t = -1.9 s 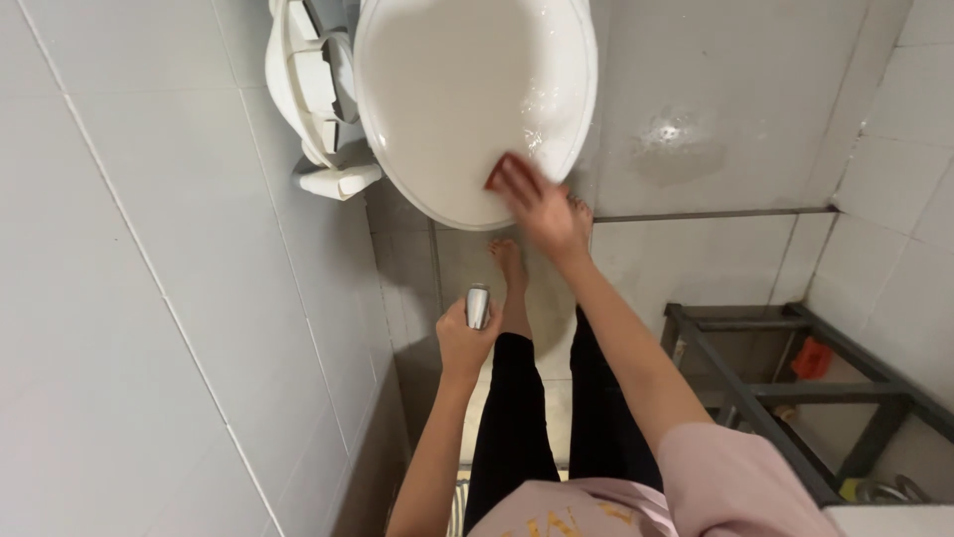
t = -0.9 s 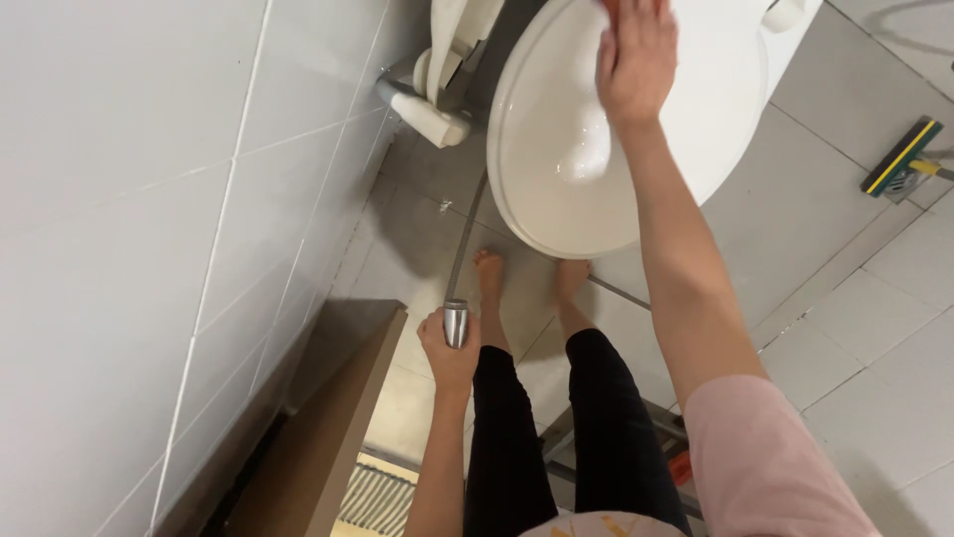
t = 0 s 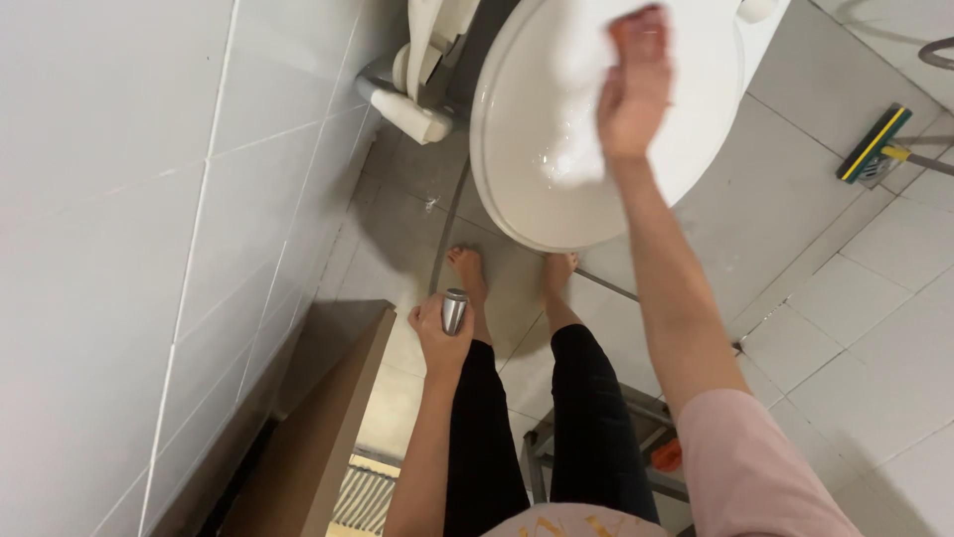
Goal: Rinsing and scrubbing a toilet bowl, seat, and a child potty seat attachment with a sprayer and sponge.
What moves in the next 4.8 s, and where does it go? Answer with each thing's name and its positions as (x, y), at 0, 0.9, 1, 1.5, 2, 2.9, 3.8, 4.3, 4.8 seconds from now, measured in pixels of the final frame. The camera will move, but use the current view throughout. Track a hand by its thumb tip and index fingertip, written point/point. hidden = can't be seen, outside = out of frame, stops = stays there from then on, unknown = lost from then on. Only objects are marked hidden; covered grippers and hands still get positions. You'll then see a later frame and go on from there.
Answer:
chrome bidet sprayer: (453, 312) (444, 310) (449, 306) (456, 313) (450, 319) (451, 310) (445, 326) (407, 313) (395, 316)
orange and pink sponge: (634, 28) (623, 158) (622, 166) (587, 190) (629, 215) hidden hidden (525, 2) (485, 28)
white toilet lid: (608, 104) (608, 104) (608, 104) (617, 107) (651, 112) outside outside outside outside
white child potty seat with gray handles: (429, 52) (429, 52) (429, 52) (429, 52) (429, 52) (429, 52) (429, 52) (429, 52) (441, 2)
left hand: (469, 307)/(451, 299) (464, 306)/(447, 302) (464, 301)/(447, 297) (471, 308)/(456, 303) (467, 316)/(450, 310) (467, 306)/(453, 298) (459, 320)/(445, 316) (420, 308)/(406, 305) (407, 310)/(393, 307)
right hand: (611, 80)/(623, 36) (622, 193)/(613, 164) (595, 217)/(606, 175) (557, 249)/(575, 201) (612, 267)/(620, 227) outside unknown

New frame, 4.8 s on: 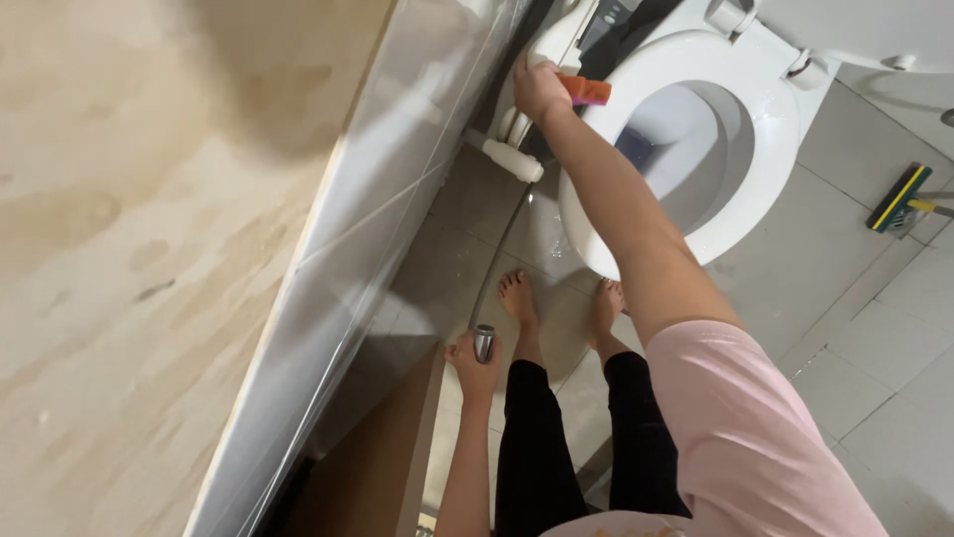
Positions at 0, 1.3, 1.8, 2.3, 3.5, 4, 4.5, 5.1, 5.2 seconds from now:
chrome bidet sprayer: (484, 343) (500, 328) (455, 352) (458, 349) (443, 368) (463, 363) stops
orange and pink sponge: (584, 91) (597, 201) (616, 290) (680, 373) outside outside outside (764, 487) (772, 479)
white child potty seat with gray handles: (549, 67) (545, 159) (542, 254) (579, 313) (705, 504) (734, 455) (739, 441) (748, 406) (751, 394)
left hand: (497, 338)/(482, 334) (516, 324)/(509, 322) (470, 335)/(466, 340) (458, 335)/(460, 332) (464, 350)/(457, 350) (488, 351)/(478, 352) (489, 354)/(479, 354) stops
right hand: (529, 94)/(529, 79) (560, 195)/(534, 184) (565, 285)/(542, 268) (667, 346)/(573, 343) outside/(763, 504) (752, 503)/(781, 476) (741, 477)/(784, 457) (748, 417)/(795, 400) (754, 411)/(801, 391)

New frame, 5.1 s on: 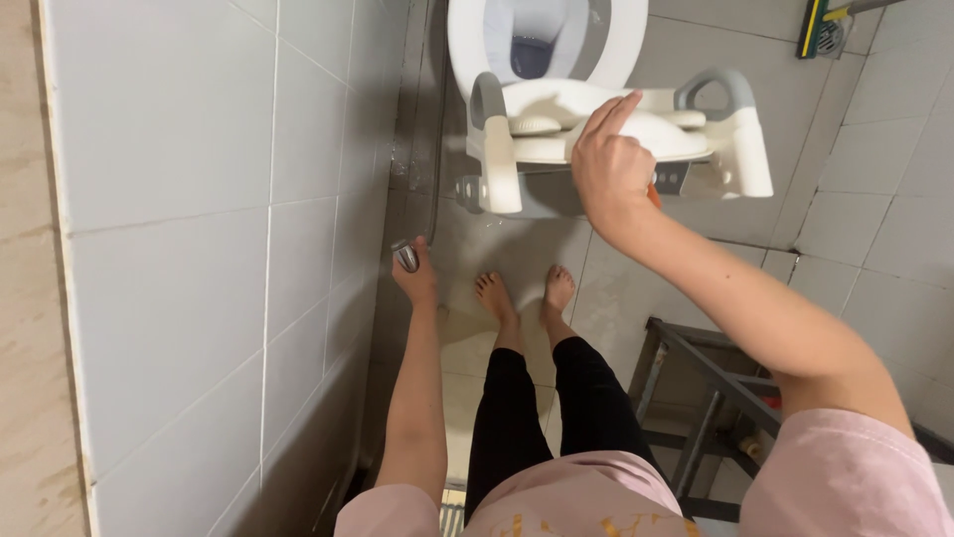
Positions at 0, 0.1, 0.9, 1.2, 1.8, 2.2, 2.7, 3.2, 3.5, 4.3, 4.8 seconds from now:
orange and pink sponge: (653, 195) (657, 185) (632, 163) (611, 195) (588, 211) (568, 200) (569, 183) (580, 185) (566, 177) (588, 168) (544, 182)
white child potty seat with gray handles: (604, 131) (602, 120) (588, 74) (574, 89) (566, 88) (564, 82) (570, 72) (570, 72) (565, 69) (560, 66) (558, 61)
right hand: (607, 140)/(628, 96) (610, 132)/(628, 85) (596, 99)/(618, 57) (580, 141)/(593, 101) (562, 167)/(572, 131) (553, 158)/(564, 128) (558, 150)/(565, 114) (556, 150)/(566, 127) (549, 137)/(557, 123) (526, 163)/(558, 107) (530, 166)/(567, 117)

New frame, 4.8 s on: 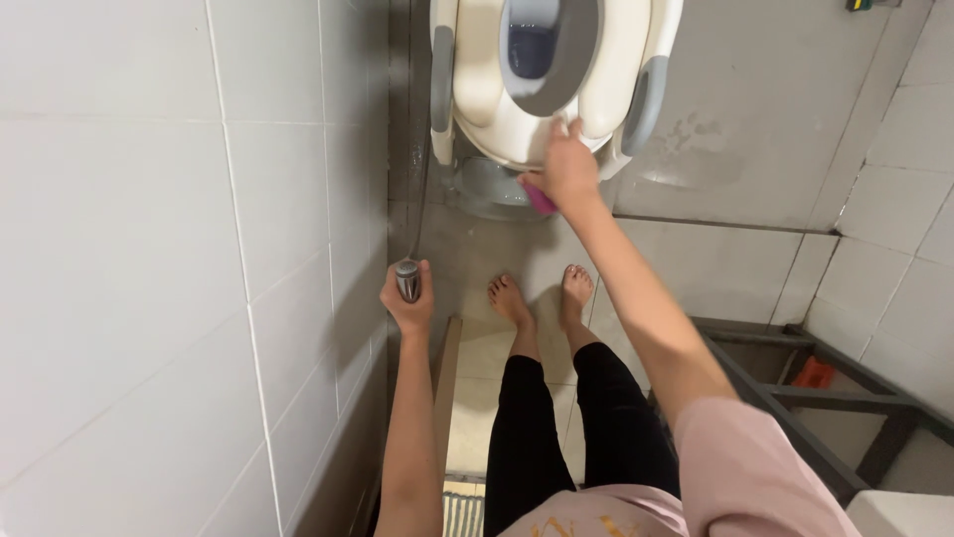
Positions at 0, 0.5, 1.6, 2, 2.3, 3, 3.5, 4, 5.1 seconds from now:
chrome bidet sprayer: (407, 280) (402, 228) (426, 75) (421, 75) (423, 77) stops
orange and pink sponge: (540, 195) (570, 228) (474, 23) (458, 54) outside outside outside outside outside
white child potty seat with gray handles: (550, 52) (559, 54) (548, 31) (548, 31) (548, 31) (548, 31) (548, 31) (548, 31) (540, 29)
left hand: (423, 260)/(415, 263) (419, 213)/(404, 219) (448, 73)/(430, 72) (450, 68)/(429, 69) (448, 76)/(425, 73) (447, 71)/(423, 68) (451, 73)/(428, 68) (448, 75)/(426, 70) (444, 80)/(423, 77)
right hand: (524, 179)/(562, 122) (571, 231)/(568, 216) (481, 34)/outside (464, 51)/(460, 29) (464, 7)/outside outside outside outside outside

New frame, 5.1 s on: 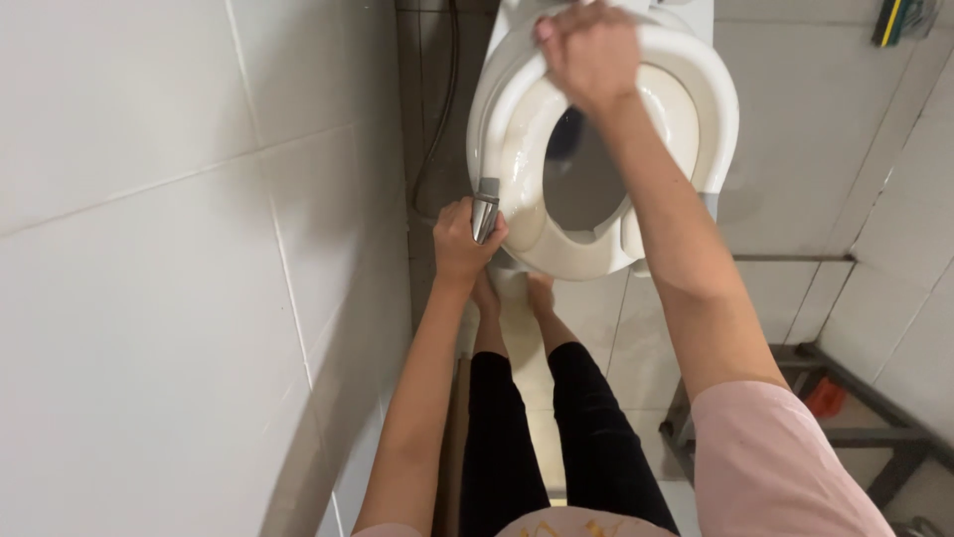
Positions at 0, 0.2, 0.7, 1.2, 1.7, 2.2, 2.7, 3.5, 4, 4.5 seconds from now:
chrome bidet sprayer: (484, 218) (482, 214) (483, 221) (475, 221) (438, 216) (474, 231) (460, 235) (454, 236) (452, 240) (431, 240)
orange and pink sponge: (549, 28) (467, 163) (521, 116) (485, 151) (472, 208) (640, 218) (723, 150) hidden hidden (659, 57)
white child potty seat with gray handles: (596, 152) (599, 152) (600, 158) (603, 155) (606, 146) (606, 146) (606, 146) (612, 156) (587, 162) (600, 185)
left hand: (501, 216)/(480, 214) (500, 218)/(477, 215) (499, 218)/(480, 214) (495, 212)/(475, 206) (453, 226)/(445, 209) (519, 232)/(482, 218) (495, 220)/(465, 216) (490, 237)/(460, 222) (488, 240)/(461, 227) (466, 245)/(439, 231)
right hand: (538, 35)/(550, 43) (466, 156)/(486, 156) (504, 142)/(518, 113) (499, 187)/(492, 157) (495, 227)/(474, 206) (635, 242)/(636, 223) (688, 167)/(739, 147) (696, 76)/(729, 51) unknown

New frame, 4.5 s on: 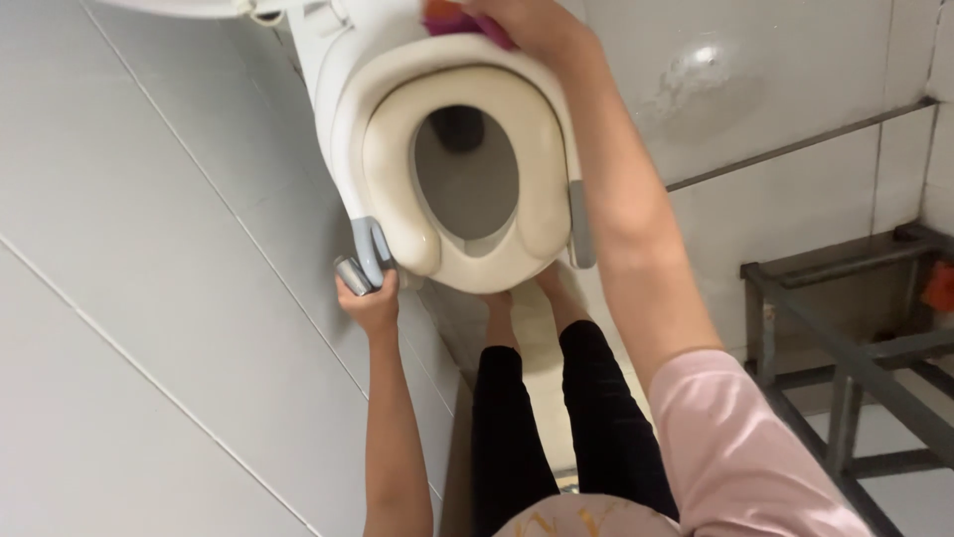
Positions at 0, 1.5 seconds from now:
chrome bidet sprayer: (352, 276) (342, 253)
orange and pink sponge: (459, 19) (481, 213)
white child potty seat with gray handles: (465, 172) (434, 137)
left hand: (387, 267)/(359, 263) (377, 243)/(343, 234)
right hand: outside/(463, 12) (484, 237)/(482, 212)

